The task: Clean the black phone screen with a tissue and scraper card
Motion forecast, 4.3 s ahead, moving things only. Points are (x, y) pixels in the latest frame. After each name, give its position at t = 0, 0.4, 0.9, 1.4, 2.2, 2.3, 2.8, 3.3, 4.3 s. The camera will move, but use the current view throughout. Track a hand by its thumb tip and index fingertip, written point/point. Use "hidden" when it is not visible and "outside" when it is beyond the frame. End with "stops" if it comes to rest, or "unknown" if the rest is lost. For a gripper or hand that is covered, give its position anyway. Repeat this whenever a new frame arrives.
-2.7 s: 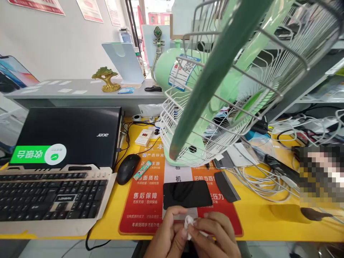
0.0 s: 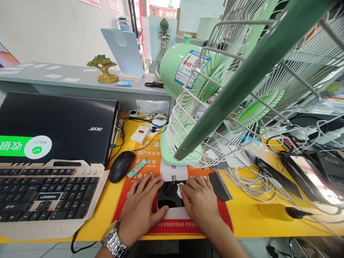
white tissue: (180, 191) (184, 188) (189, 188) (190, 189) (174, 187) (160, 190) (166, 194) (162, 199) (165, 202)
right hand: (186, 187)/(183, 188) (187, 188)/(183, 188) (188, 187)/(185, 188) (186, 187)/(184, 189) (175, 186)/(171, 186) (164, 190)/(162, 193) (165, 194)/(165, 197) (164, 197)/(164, 199) (169, 201)/(167, 203)

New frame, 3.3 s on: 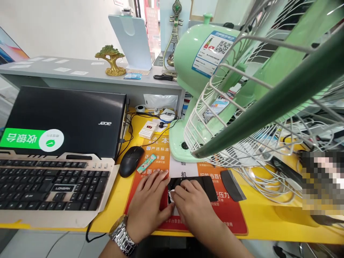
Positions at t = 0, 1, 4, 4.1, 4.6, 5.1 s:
black phone: (192, 189) (192, 190) hidden (196, 195) stops
white tissue: (171, 196) (174, 199) (259, 185) stops
clear screen protector film: hidden hidden (237, 184) (220, 191) (198, 194) (198, 195)
right hand: (174, 194)/(174, 196) (179, 198)/(177, 200) (264, 196)/(255, 190) (248, 206)/(238, 198) (228, 203)/(215, 198) (230, 206)/(215, 196)

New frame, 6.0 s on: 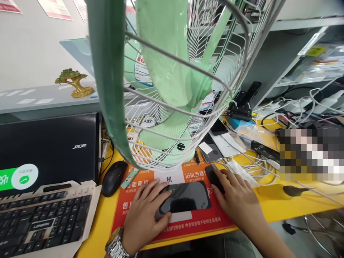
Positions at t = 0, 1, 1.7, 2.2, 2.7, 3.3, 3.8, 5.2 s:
dark scraper card: (215, 178) (187, 191) (189, 189) (173, 191) (183, 186) (171, 185) (178, 183) (175, 186)
clear screen protector film: (184, 197) (179, 198) (180, 197) (186, 193) (176, 198) (183, 196) (172, 199) (183, 195)
left hand: (164, 210)/(172, 193) (167, 208)/(172, 192) (166, 207)/(171, 190) (165, 207)/(169, 189) (165, 208)/(169, 191) (164, 208)/(166, 191) stops
right hand: (215, 183)/(215, 171) (198, 194)/(194, 174) (194, 196)/(192, 176) (186, 197)/(184, 176) (182, 192)/(182, 172) (177, 191)/(176, 171) (178, 188)/(179, 169) (180, 191)/(180, 172)

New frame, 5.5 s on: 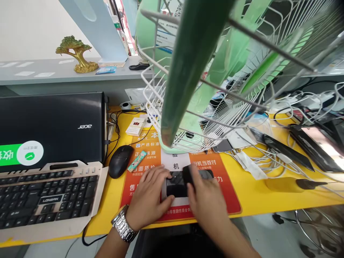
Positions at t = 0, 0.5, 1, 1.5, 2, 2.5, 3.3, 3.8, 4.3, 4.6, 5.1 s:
black phone: (189, 183) (191, 183) (189, 183) (192, 182) (193, 182) (191, 183) (192, 183) (192, 184) (195, 191) (208, 208) (214, 212)
dark scraper card: (188, 177) (181, 178) (195, 173) (180, 173) (183, 172) (186, 170) (221, 172) (234, 168) (238, 171) stops
clear screen protector film: (185, 183) (193, 180) (187, 183) (193, 180) (194, 180) (191, 182) (192, 183) (192, 184) (195, 191) (208, 208) (214, 212)
left hand: (168, 194)/(172, 179) (169, 194)/(171, 180) (170, 194)/(172, 181) (169, 194)/(174, 183) (169, 194)/(175, 184) (171, 194)/(175, 185) (169, 194)/(171, 189) (170, 194)/(171, 188) (171, 201)/(173, 196) (179, 213)/(186, 207) (182, 220)/(189, 202)
right hand: (193, 183)/(193, 165) (189, 185)/(187, 165) (200, 178)/(202, 160) (188, 179)/(187, 159) (190, 177)/(189, 160) (193, 177)/(194, 158) (220, 178)/(222, 162) (243, 175)/(244, 164) (211, 210)/(211, 176) (228, 221)/(221, 196) (235, 226)/(223, 199)

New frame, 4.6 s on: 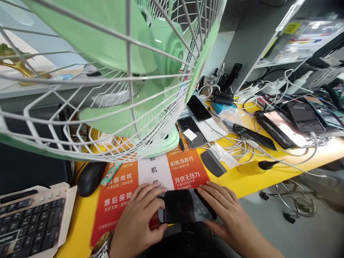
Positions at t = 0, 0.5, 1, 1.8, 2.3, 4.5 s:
black phone: (187, 206) (190, 209) (167, 221) (161, 231) (162, 229) hidden
clear screen protector film: (187, 206) (190, 209) (167, 221) (160, 229) (160, 227) hidden
left hand: (158, 218)/(163, 211) (158, 225)/(163, 205) (110, 229)/(140, 201) (132, 215)/(151, 194) (139, 213)/(155, 197) unknown
right hand: (207, 213)/(197, 191) (214, 217)/(198, 194) (193, 232)/(190, 207) (181, 253)/(176, 230) (181, 257)/(176, 234) (205, 144)/(200, 144)

